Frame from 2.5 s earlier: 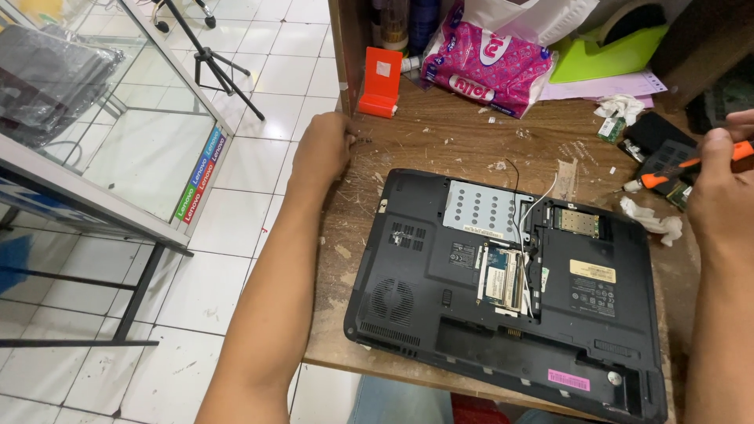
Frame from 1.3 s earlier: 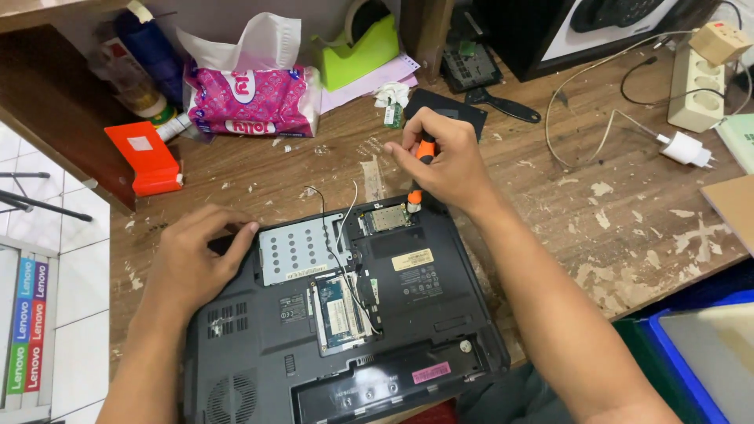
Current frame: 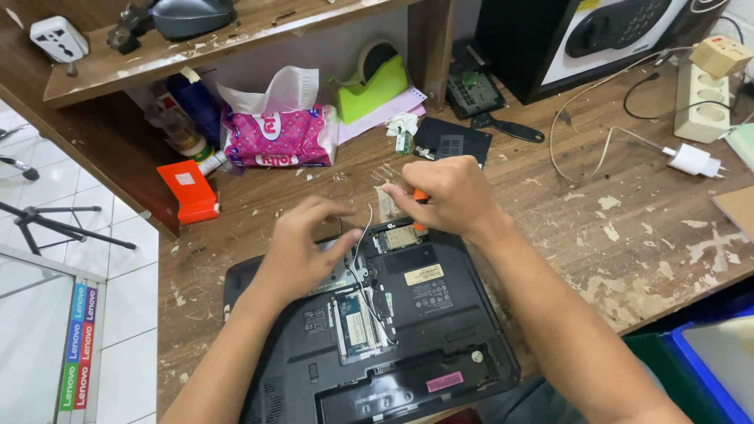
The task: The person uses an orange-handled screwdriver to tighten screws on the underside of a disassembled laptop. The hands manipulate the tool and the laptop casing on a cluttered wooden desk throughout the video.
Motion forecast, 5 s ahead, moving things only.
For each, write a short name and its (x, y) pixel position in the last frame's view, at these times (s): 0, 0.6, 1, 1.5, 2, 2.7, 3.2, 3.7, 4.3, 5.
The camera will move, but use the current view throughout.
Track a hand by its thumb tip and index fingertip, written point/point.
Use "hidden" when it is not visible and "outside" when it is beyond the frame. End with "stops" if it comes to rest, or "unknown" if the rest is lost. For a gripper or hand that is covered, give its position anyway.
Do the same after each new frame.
left hand: (361, 229)/(357, 211) (428, 231)/(427, 222) (432, 230)/(425, 214) (436, 230)/(427, 202) (435, 232)/(433, 214) (428, 229)/(427, 210) (430, 231)/(431, 216) (433, 231)/(429, 210) (433, 231)/(433, 216) (436, 229)/(426, 209)
right hand: (388, 185)/(416, 197) (391, 201)/(413, 198) (392, 199)/(415, 200) (397, 189)/(405, 192) (396, 191)/(403, 192) (397, 194)/(404, 198) (396, 186)/(397, 190) (398, 190)/(414, 196) (403, 195)/(413, 198) (398, 195)/(403, 190)

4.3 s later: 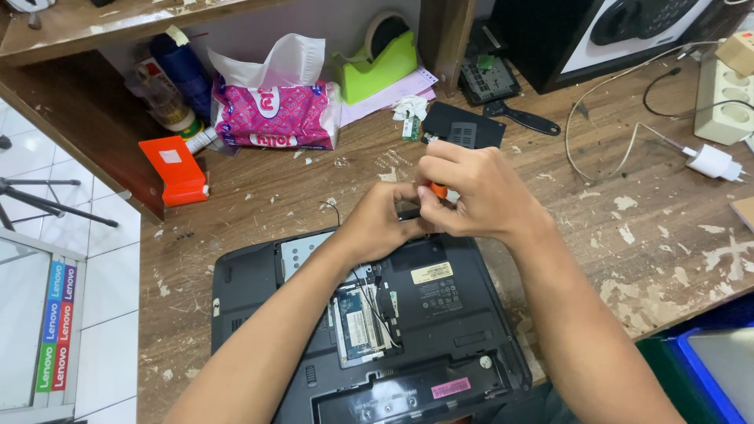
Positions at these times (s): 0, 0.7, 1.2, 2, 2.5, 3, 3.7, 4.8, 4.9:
left hand: (444, 227)/(444, 210) (447, 225)/(437, 202) (443, 222)/(432, 204) (454, 225)/(440, 197) (453, 219)/(439, 189) (444, 215)/(429, 197) (447, 215)/(438, 199) stops
right hand: (415, 187)/(426, 191) (410, 187)/(416, 181) (415, 186)/(417, 183) (412, 178)/(411, 174) (407, 182)/(414, 181) (403, 187)/(413, 183) (411, 185)/(419, 181) (407, 192)/(419, 193) (406, 190)/(419, 188)

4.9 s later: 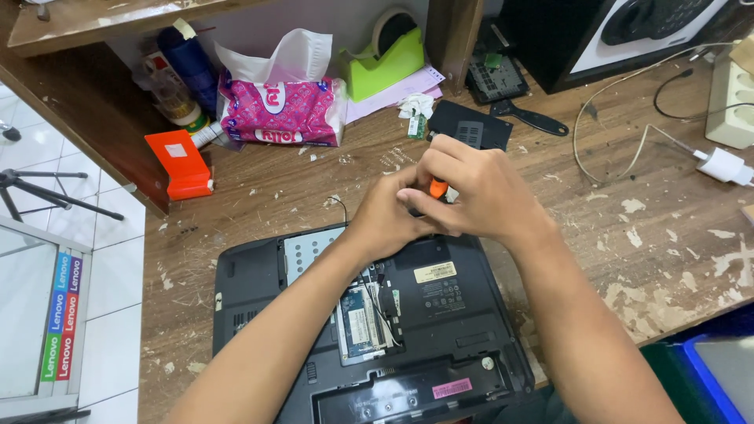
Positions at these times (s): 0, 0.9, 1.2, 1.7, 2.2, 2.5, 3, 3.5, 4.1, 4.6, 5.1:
right hand: (411, 187)/(424, 185) (414, 186)/(429, 188) (409, 174)/(411, 173) (410, 180)/(421, 180) (410, 181)/(415, 180) (422, 181)/(415, 163) (425, 175)/(409, 167) (416, 181)/(416, 177) (419, 179)/(418, 181) (419, 180)/(430, 182) (412, 177)/(422, 180)

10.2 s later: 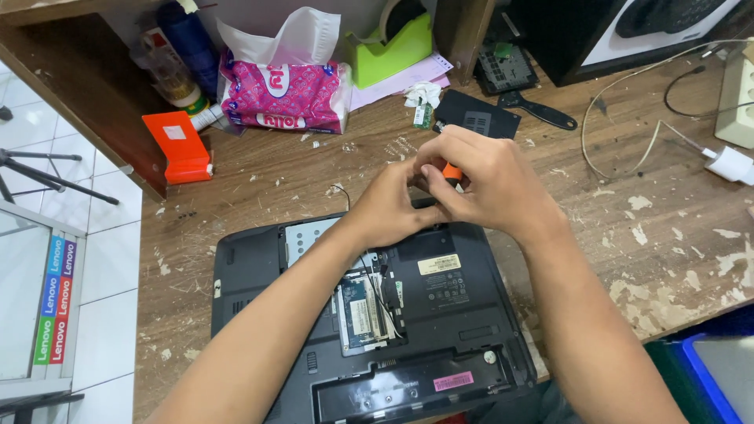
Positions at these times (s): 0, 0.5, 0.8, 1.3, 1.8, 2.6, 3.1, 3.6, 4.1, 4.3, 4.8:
left hand: (459, 213)/(455, 183) (457, 215)/(453, 184) (452, 217)/(454, 196) (458, 217)/(455, 180) (460, 220)/(452, 190) (452, 213)/(454, 199) (453, 213)/(451, 196) (450, 210)/(443, 186) (449, 209)/(448, 189) (455, 215)/(450, 195) (456, 216)/(446, 187)

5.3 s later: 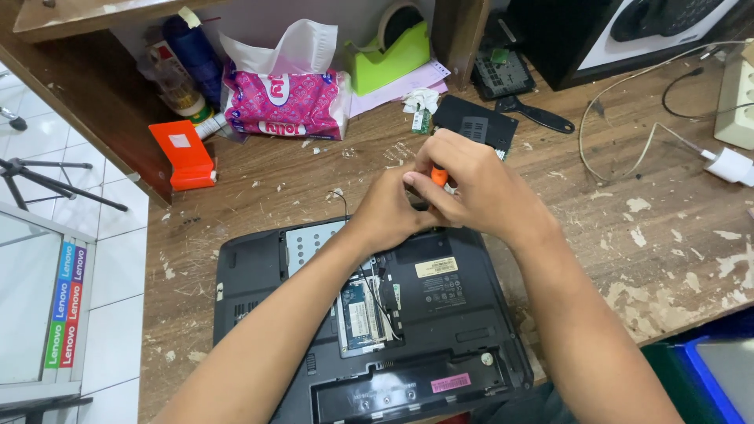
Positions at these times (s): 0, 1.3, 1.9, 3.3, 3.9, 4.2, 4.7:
left hand: (453, 218)/(446, 189) (449, 226)/(449, 202) (447, 222)/(448, 197) (444, 218)/(442, 198) (445, 217)/(438, 192) (451, 221)/(437, 201) (443, 216)/(439, 204)
right hand: (413, 174)/(417, 176) (426, 169)/(408, 164) (419, 174)/(408, 168) (405, 180)/(408, 171) (407, 172)/(402, 161) (421, 166)/(411, 151) (419, 172)/(414, 153)

